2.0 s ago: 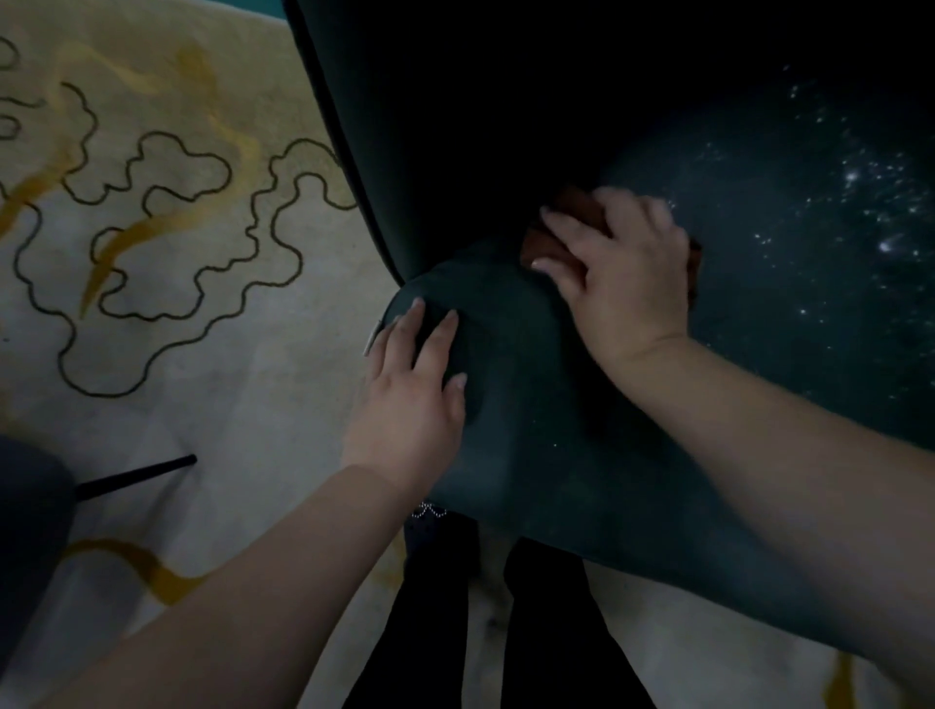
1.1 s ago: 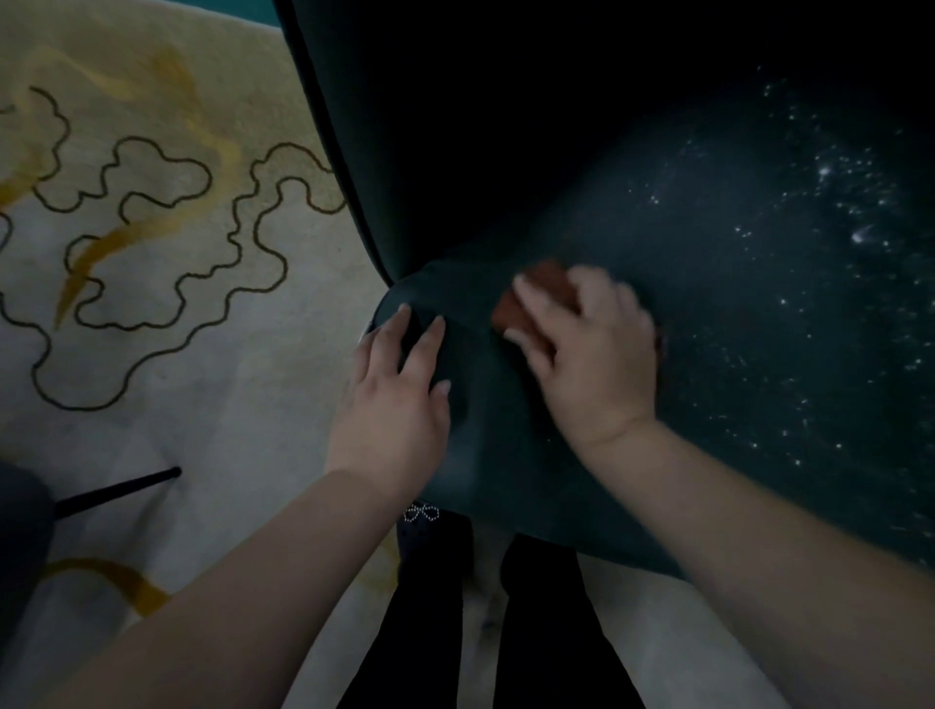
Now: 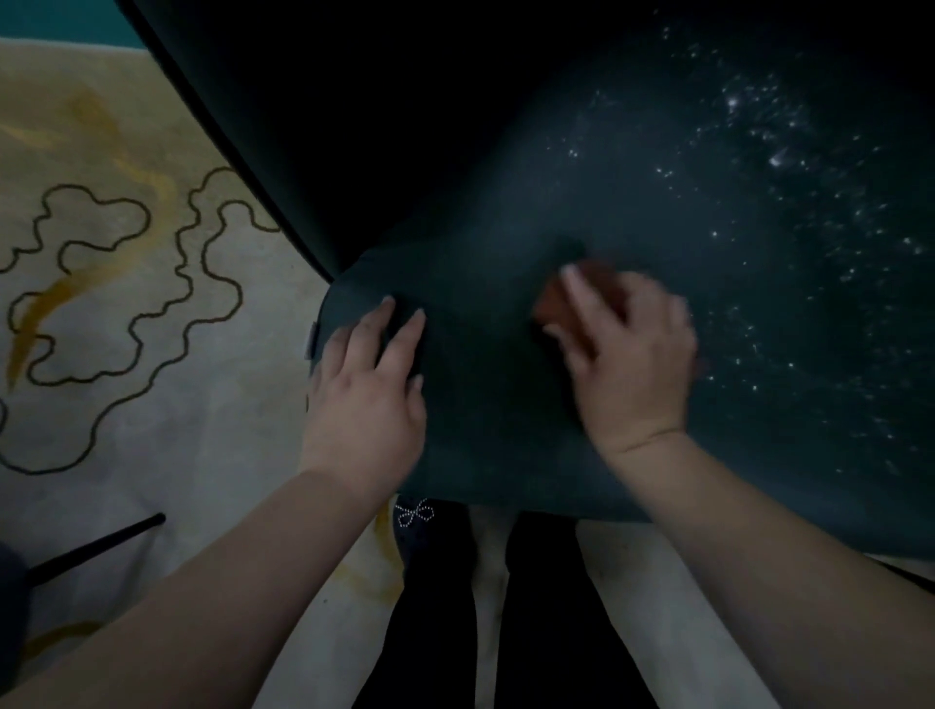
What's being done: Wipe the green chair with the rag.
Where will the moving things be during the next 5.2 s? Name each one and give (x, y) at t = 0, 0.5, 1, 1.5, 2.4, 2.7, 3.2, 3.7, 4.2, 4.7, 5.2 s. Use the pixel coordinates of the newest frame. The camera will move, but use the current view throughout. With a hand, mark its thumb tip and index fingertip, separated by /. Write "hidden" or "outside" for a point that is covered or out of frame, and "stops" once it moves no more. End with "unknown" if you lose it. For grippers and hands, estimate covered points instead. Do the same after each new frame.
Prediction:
reddish-brown rag: (581, 301) (709, 259) (656, 209) (591, 147) (580, 68) (580, 150) (626, 137) (706, 154) (742, 151) (678, 130) (707, 119)
left hand: (411, 380)/(408, 316) (494, 344)/(503, 282) (492, 310)/(501, 252) (473, 274)/(467, 218) (503, 215)/(471, 155) (524, 189)/(496, 127) (558, 180)/(536, 117) (566, 207)/(555, 146) (574, 191)/(563, 130) (587, 155)/(576, 93) (586, 157)/(574, 96)
right hand: (562, 324)/(574, 270) (674, 271)/(694, 224) (626, 227)/(634, 178) (562, 166)/(557, 115) (544, 88)/(546, 38) (564, 190)/(548, 119) (615, 178)/(609, 100) (680, 195)/(693, 117) (707, 184)/(733, 112) (653, 173)/(663, 87) (671, 145)/(691, 82)

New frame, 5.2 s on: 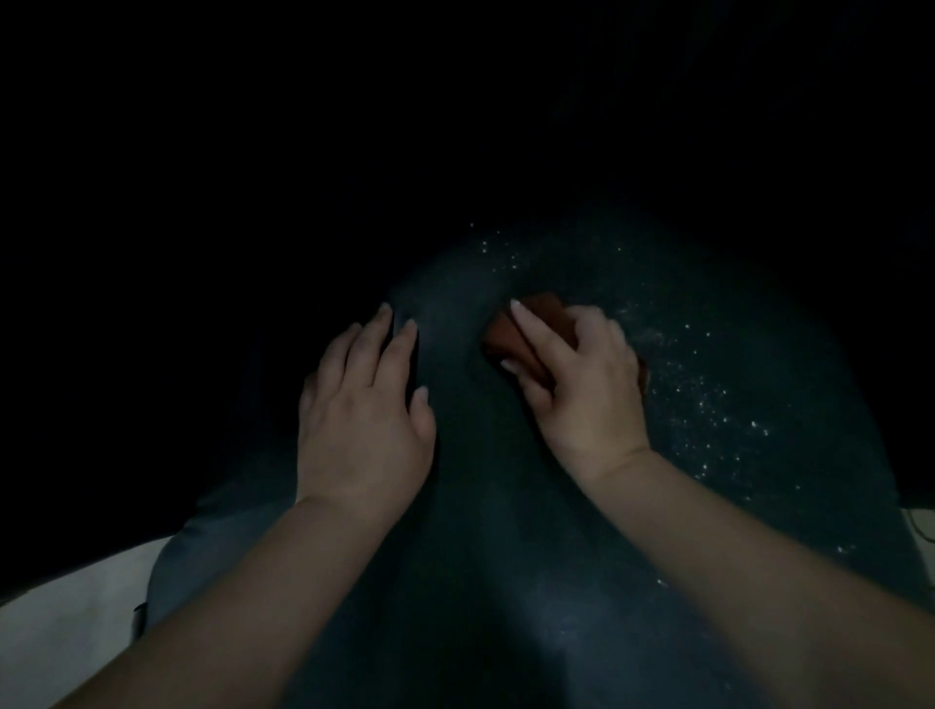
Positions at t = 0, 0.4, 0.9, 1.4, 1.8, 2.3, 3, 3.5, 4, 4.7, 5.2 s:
reddish-brown rag: (538, 335) (520, 317) (515, 291) (523, 270) (520, 312) (589, 324) (706, 296) (675, 372) (718, 434) (728, 432) (653, 488)
left hand: (417, 392)/(399, 327) (417, 391)/(401, 326) (440, 375)/(407, 302) (445, 374)/(409, 298) (448, 380)/(422, 303) (507, 384)/(485, 303) (555, 404)/(538, 328) (571, 413)/(561, 336) (588, 472)/(588, 395) (563, 500)/(563, 426) (573, 512)/(572, 434)
right hand: (508, 360)/(516, 300) (501, 344)/(502, 277) (490, 314)/(492, 255) (498, 285)/(502, 233) (514, 343)/(498, 269) (577, 359)/(569, 289) (674, 311)/(697, 252) (642, 396)/(657, 336) (684, 457)/(693, 398) (693, 441)/(727, 389) (620, 504)/(649, 444)

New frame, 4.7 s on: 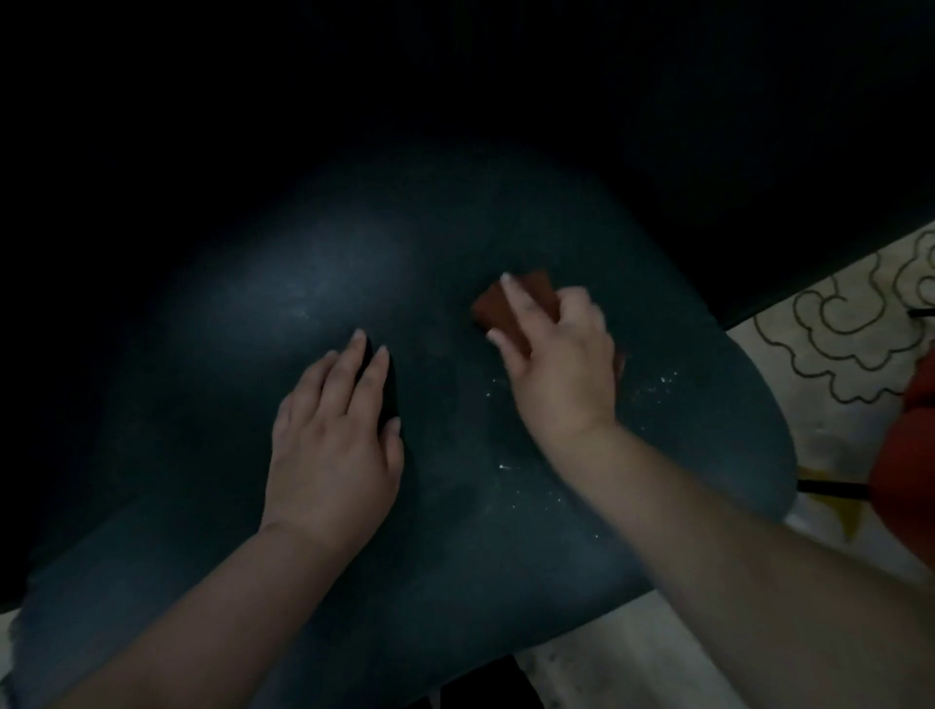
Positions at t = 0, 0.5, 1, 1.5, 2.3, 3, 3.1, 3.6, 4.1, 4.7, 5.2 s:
reddish-brown rag: (522, 310) (468, 385) (588, 384) (590, 396) (500, 455) (489, 448) (536, 444) (523, 447) (531, 366) (408, 345) (550, 186)
left hand: (389, 426)/(370, 359) (400, 433)/(380, 363) (418, 437)/(404, 366) (420, 433)/(409, 364) (359, 481)/(346, 414) (260, 540)/(239, 471) (256, 542)/(234, 474) (296, 528)/(268, 457) (319, 453)/(292, 389) (320, 413)/(296, 348) (325, 388)/(306, 332)
right hand: (495, 329)/(508, 271) (445, 411)/(448, 345) (558, 402)/(569, 349) (565, 407)/(586, 354) (458, 470)/(494, 413) (461, 468)/(482, 409) (503, 453)/(536, 403) (491, 462)/(525, 409) (495, 375)/(527, 324) (406, 381)/(380, 315) (537, 172)/(572, 138)

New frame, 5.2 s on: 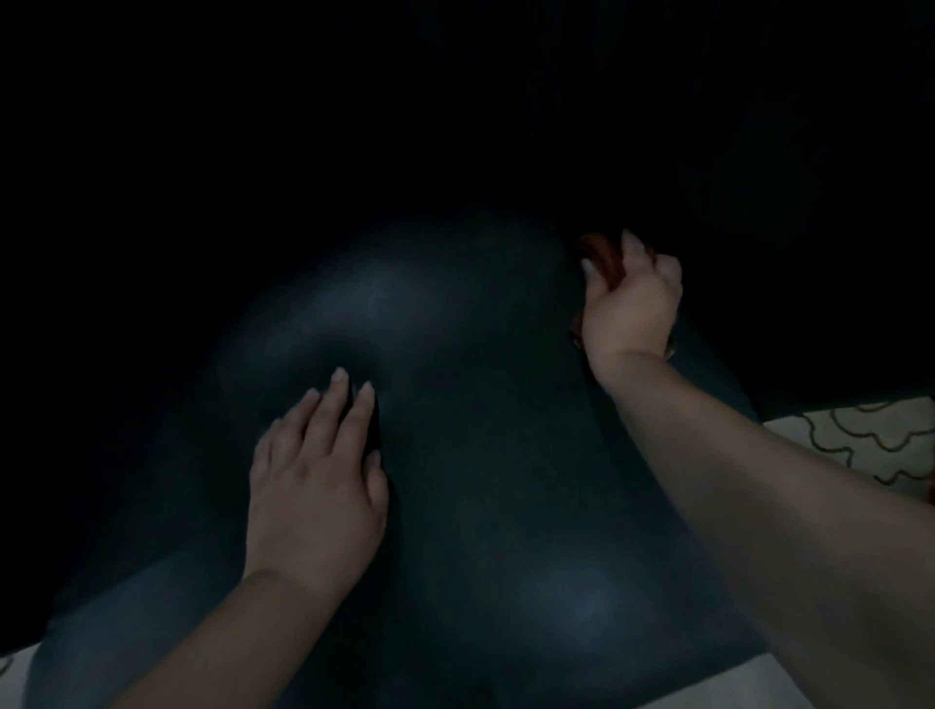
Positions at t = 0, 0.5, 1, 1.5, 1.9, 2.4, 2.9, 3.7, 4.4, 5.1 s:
reddish-brown rag: (606, 266) (496, 207) (326, 267) (314, 490) (346, 491) hidden hidden hidden hidden hidden
left hand: (370, 458)/(354, 394) (324, 438)/(311, 382) (212, 482)/(162, 423) (185, 562)/(141, 490) outside unknown
right hand: (597, 254)/(634, 222) (482, 213)/(509, 162) (311, 286)/(301, 231) (326, 528)/(284, 458) (316, 510)/(324, 402) unknown

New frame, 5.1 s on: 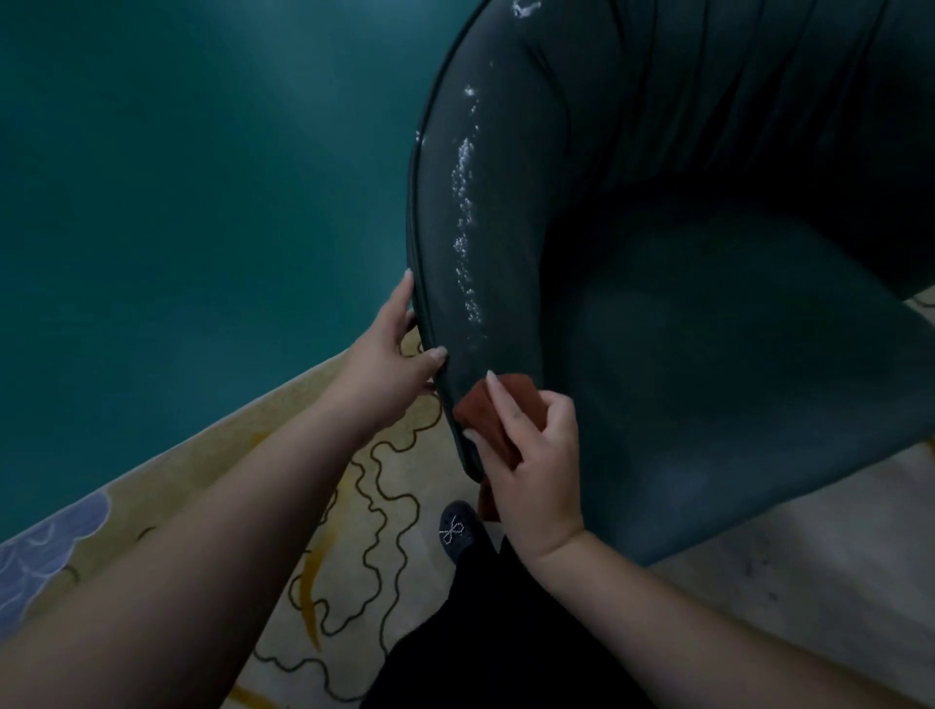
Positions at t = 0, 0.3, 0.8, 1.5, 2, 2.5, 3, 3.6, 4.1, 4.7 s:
reddish-brown rag: (500, 415) (492, 330) (487, 327) (480, 254) (474, 245) (474, 212) (472, 169) (476, 93) (439, 114) (450, 130)
left hand: (441, 349)/(405, 265) (439, 339)/(406, 255) (436, 284)/(402, 178) (430, 278)/(415, 146) (432, 278)/(413, 145) (436, 271)/(421, 169) (433, 254)/(424, 156) (438, 239)/(432, 150) (438, 236)/(435, 164) (439, 234)/(436, 138)
right hand: (472, 430)/(489, 368) (465, 343)/(480, 288) (459, 341)/(479, 293) (454, 269)/(469, 226) (454, 264)/(459, 217) (458, 239)/(455, 186) (455, 193)/(453, 145) (458, 110)/(459, 69) (419, 128)/(415, 101) (438, 143)/(431, 119)

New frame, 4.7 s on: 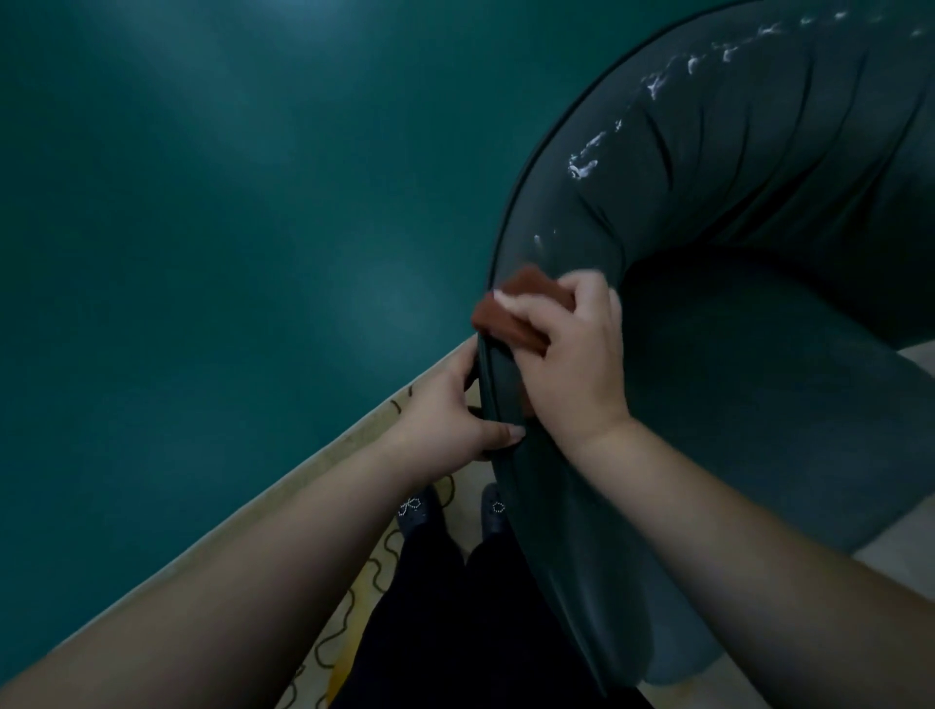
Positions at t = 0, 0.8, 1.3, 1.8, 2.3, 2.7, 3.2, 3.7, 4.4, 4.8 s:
reddish-brown rag: (522, 310) (532, 275) (558, 301) (569, 240) (579, 220) (579, 230) (595, 192) (586, 195) (586, 195) (578, 184)
left hand: (525, 428)/(517, 332) (520, 407)/(506, 317) (498, 276)/(491, 231) (496, 253)/(499, 212) (523, 187)/(541, 136) (524, 188)/(547, 130) (524, 191)/(548, 132) (524, 193)/(547, 136) (547, 137)/(570, 102) (544, 135)/(576, 98)
right hand: (507, 323)/(499, 300) (521, 288)/(512, 255) (533, 314)/(532, 265) (545, 255)/(554, 207) (573, 203)/(589, 182) (562, 214)/(608, 225) (572, 185)/(616, 187) (574, 187)/(591, 174) (555, 196)/(578, 173) (549, 179)/(564, 162)

